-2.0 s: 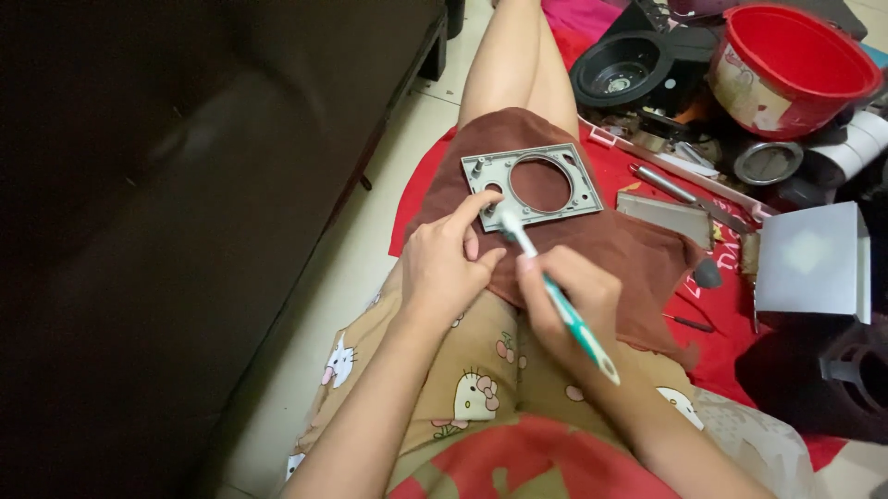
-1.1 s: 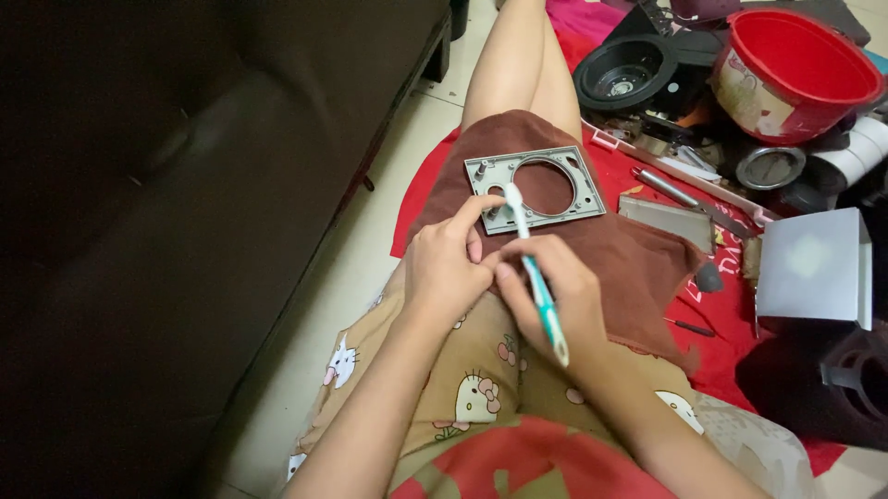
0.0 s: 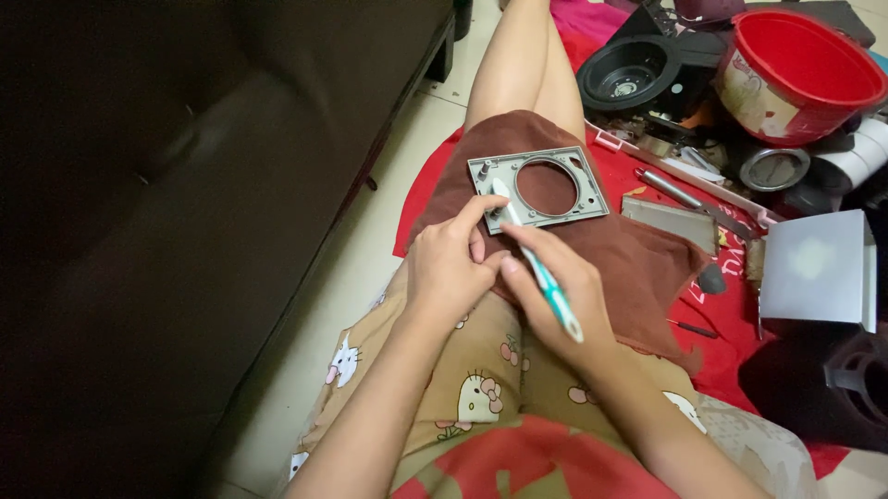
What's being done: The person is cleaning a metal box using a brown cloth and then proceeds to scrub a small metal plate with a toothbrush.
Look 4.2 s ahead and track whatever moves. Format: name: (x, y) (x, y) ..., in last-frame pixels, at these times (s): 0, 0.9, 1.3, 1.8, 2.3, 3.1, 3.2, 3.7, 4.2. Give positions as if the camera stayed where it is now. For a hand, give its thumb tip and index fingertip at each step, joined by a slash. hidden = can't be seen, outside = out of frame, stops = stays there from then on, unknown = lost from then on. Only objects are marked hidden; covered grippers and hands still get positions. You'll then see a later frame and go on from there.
white and teal toothbrush: (537, 263) (572, 258) (594, 236) (602, 222) (587, 233) (587, 243) (588, 246) (580, 251) (576, 245)
grey rectangular plate with round holes: (538, 189) (583, 197) (583, 183) (608, 161) (605, 171) (572, 184) (571, 185) (580, 173) (573, 170)
left hand: (498, 263)/(502, 211) (515, 256)/(508, 225) (484, 186)/(521, 181) (516, 143)/(540, 133) (500, 163)/(485, 147) (476, 205)/(455, 187) (485, 194)/(473, 195) (562, 227)/(559, 195) (539, 206)/(527, 204)
right hand: (507, 264)/(500, 228) (554, 246)/(541, 256) (580, 229)/(570, 202) (585, 222)/(578, 189) (573, 227)/(560, 197) (577, 232)/(565, 206) (576, 232)/(574, 205) (571, 238)/(564, 228) (564, 243)/(556, 224)

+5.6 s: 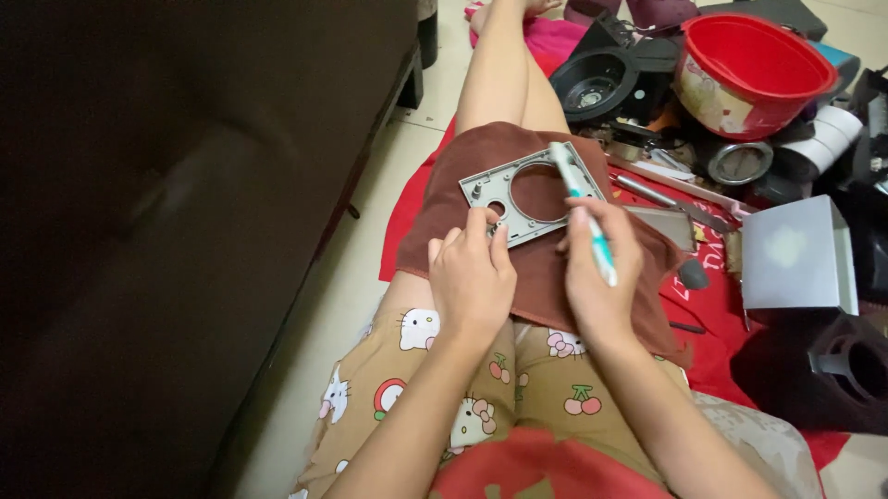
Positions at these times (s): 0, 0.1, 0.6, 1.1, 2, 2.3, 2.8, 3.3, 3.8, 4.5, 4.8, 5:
white and teal toothbrush: (586, 216) (587, 219) (576, 229) (582, 224) (574, 227) (590, 223) (579, 229) (586, 231) (579, 237) (595, 236) (599, 239) (601, 246)
right hand: (577, 214)/(565, 202) (578, 217)/(568, 206) (561, 227)/(559, 223) (565, 225)/(564, 216) (559, 226)/(558, 222) (573, 225)/(573, 217) (562, 231)/(562, 226) (572, 231)/(569, 227) (565, 240)/(564, 235) (582, 236)/(578, 233) (585, 238)/(582, 233) (587, 244)/(588, 235)

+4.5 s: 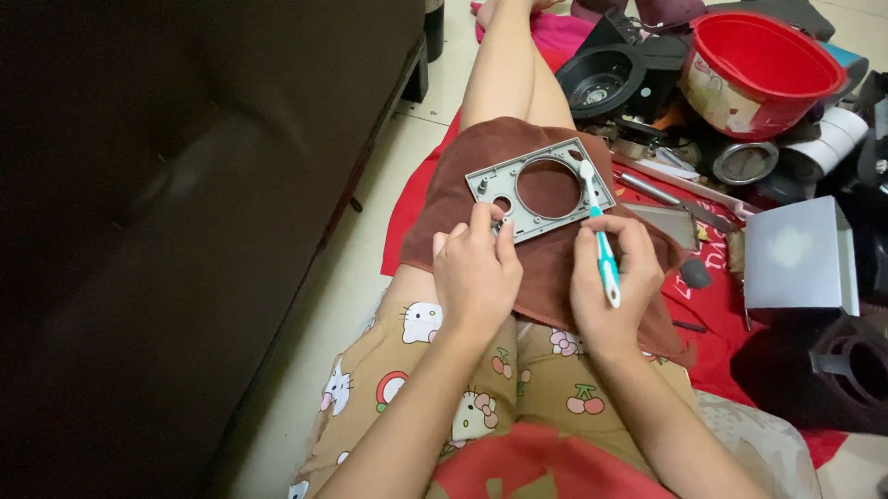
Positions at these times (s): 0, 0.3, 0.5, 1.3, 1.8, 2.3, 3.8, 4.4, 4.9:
white and teal toothbrush: (601, 234) (605, 237) (607, 245) (581, 231) (562, 231) (549, 240) (566, 240) (553, 257) (555, 262)
grey rectangular plate with round holes: (540, 191) (541, 190) (540, 190) (499, 176) (499, 177) (488, 175) (489, 174) (491, 174) (497, 170)
left hand: (509, 226)/(499, 222) (511, 225)/(500, 222) (511, 225)/(500, 224) (495, 219)/(485, 214) (483, 213)/(476, 214) (466, 208)/(464, 212) (471, 208)/(479, 213) (473, 210)/(483, 215) (477, 210)/(475, 211)
right hand: (588, 234)/(584, 231) (591, 236)/(588, 231) (592, 242)/(594, 233) (560, 242)/(557, 222) (540, 249)/(542, 223) (527, 258)/(526, 233) (550, 248)/(544, 234) (543, 257)/(531, 254) (544, 260)/(537, 256)

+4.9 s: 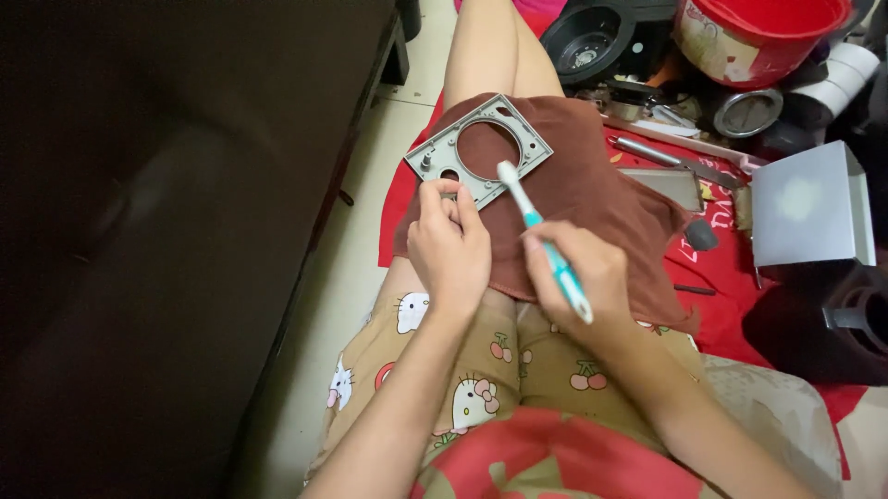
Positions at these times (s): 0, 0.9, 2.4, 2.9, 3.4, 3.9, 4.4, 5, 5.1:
white and teal toothbrush: (544, 243) (601, 202) (544, 226) (522, 185) (510, 201) (528, 196) (519, 199) (529, 195) (523, 191)
grey rectangular plate with round holes: (479, 152) (513, 153) (519, 172) (515, 166) stops
left hand: (462, 196)/(460, 196) (492, 197)/(488, 196) (510, 226)/(475, 188) (503, 230)/(476, 193) (496, 234)/(477, 192) (500, 225)/(475, 193) stops
right hand: (532, 242)/(524, 238) (586, 218)/(579, 195) (523, 253)/(524, 226) (509, 212)/(501, 178) (494, 224)/(486, 191) (516, 209)/(501, 181) (507, 214)/(494, 189) (510, 209)/(507, 182) (508, 209)/(500, 178)

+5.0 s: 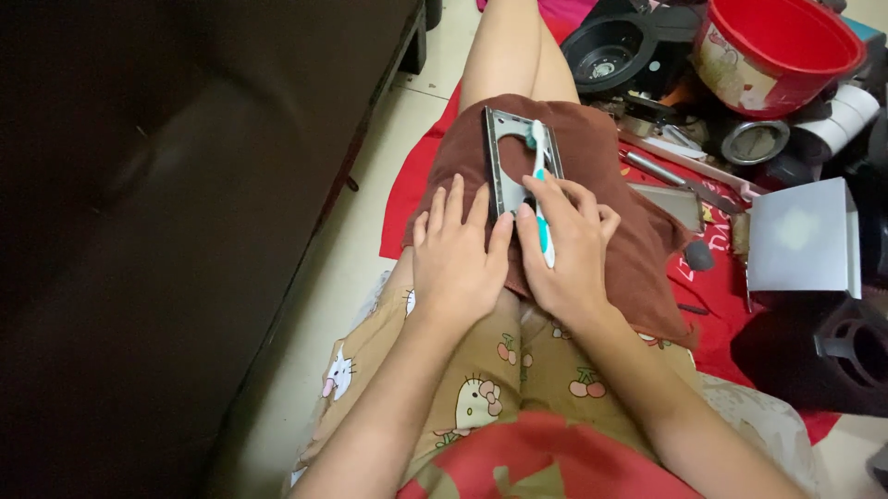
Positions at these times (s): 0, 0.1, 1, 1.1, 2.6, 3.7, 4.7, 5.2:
white and teal toothbrush: (541, 195) (536, 191) (553, 200) (552, 193) (545, 191) (543, 195) (598, 282) (633, 243)
right hand: (521, 207)/(520, 179) (519, 207)/(513, 175) (534, 207)/(533, 182) (534, 202)/(532, 177) (533, 204)/(521, 173) (529, 206)/(518, 180) (578, 250)/(569, 291) (628, 235)/(602, 227)

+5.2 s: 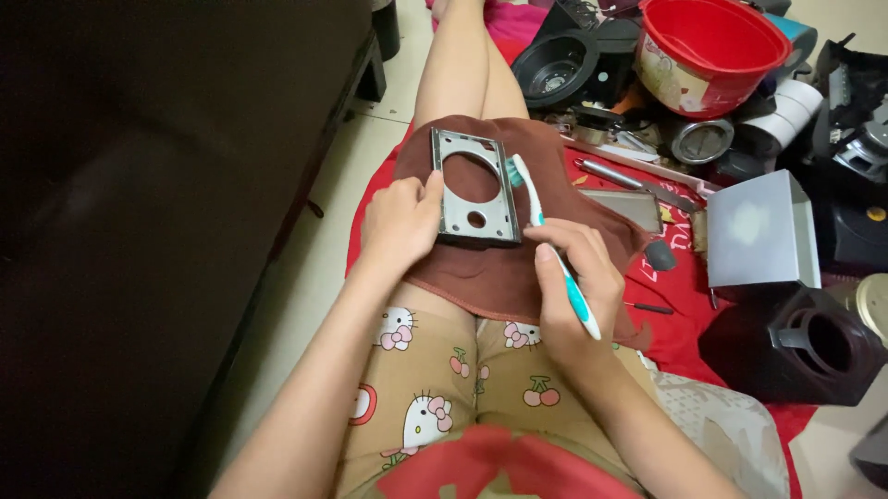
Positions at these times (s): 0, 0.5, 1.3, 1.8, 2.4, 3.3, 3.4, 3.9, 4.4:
white and teal toothbrush: (552, 249) (563, 242) (508, 232) (499, 230) (485, 239) (503, 230) (498, 233) (507, 233) (499, 235)
grey rectangular plate with round holes: (473, 187) (465, 71) (445, 144) stops
left hand: (445, 178)/(430, 219) (450, 78)/(440, 128) (436, 150)/(431, 188) stops
right hand: (546, 242)/(523, 236) (554, 247)/(548, 225) (486, 257)/(485, 234) (483, 258)/(476, 232) (473, 271)/(465, 249) (491, 261)/(482, 232) (484, 266)/(475, 239) (497, 262)/(485, 238) (485, 271)/(477, 240)

